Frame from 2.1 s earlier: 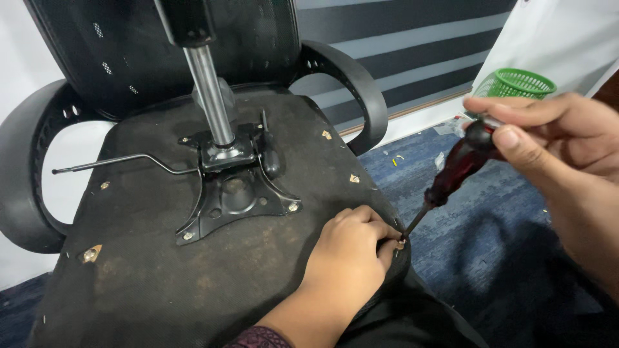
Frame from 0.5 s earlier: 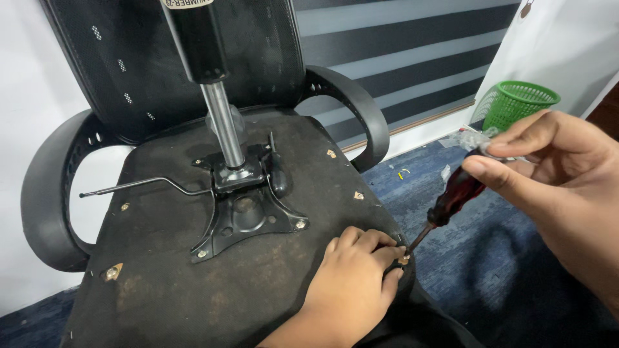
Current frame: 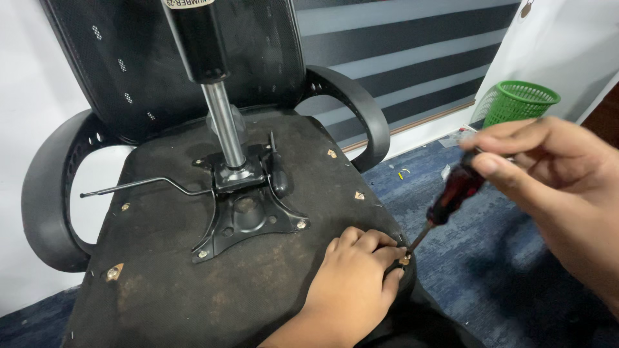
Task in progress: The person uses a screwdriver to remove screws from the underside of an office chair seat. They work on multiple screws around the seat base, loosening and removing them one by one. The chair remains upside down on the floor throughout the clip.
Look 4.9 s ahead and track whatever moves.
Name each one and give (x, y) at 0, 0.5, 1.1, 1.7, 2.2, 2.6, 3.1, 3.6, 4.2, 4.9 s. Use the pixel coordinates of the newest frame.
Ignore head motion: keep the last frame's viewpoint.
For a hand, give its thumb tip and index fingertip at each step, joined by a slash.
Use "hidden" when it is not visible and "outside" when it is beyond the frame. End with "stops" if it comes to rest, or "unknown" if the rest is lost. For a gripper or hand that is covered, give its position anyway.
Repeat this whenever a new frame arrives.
left hand: (401, 275)/(402, 256) (401, 274)/(402, 258) (399, 275)/(403, 258) (398, 273)/(403, 259) (399, 274)/(404, 259) (411, 291)/(404, 251) (407, 306)/(405, 248) stops
right hand: (486, 162)/(485, 150) (489, 166)/(478, 149) (483, 166)/(482, 160) (471, 178)/(474, 158) (488, 165)/(494, 163) (493, 155)/(493, 150) (488, 168)/(480, 149) (497, 153)/(491, 142) (499, 156)/(480, 141) (495, 159)/(481, 154)

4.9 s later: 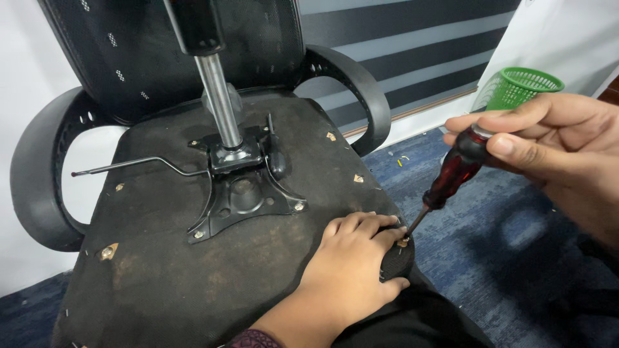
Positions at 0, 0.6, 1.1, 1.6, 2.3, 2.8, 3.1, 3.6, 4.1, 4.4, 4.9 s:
red and black screwdriver: (450, 178) (451, 172) (450, 174) (455, 177) (454, 175) (461, 174) (456, 170) (446, 177) (438, 176) (447, 169) (467, 172)
right hand: (498, 136)/(483, 131) (506, 132)/(503, 131) (500, 133)/(499, 127) (488, 142)/(496, 127) (496, 130)/(486, 120) (481, 132)/(489, 116) (498, 123)/(479, 105) (462, 150)/(472, 124) (473, 139)/(465, 114) (477, 128)/(490, 114) (504, 120)/(508, 123)

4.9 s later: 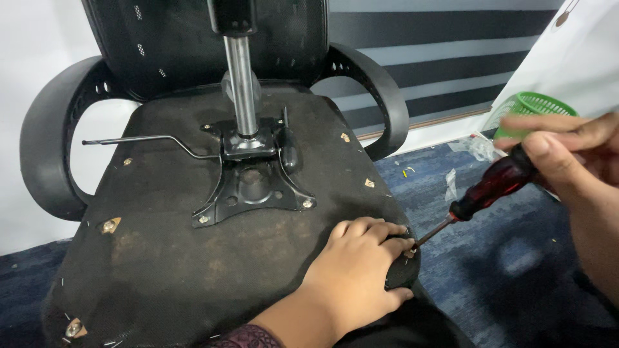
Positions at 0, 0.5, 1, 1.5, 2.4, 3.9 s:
red and black screwdriver: (486, 189) (468, 191) (480, 192) stops
right hand: (532, 142)/(535, 145) (512, 158)/(501, 138) (508, 154)/(523, 137) (518, 150)/(512, 129) (498, 145)/(527, 143) (540, 134)/(518, 133)

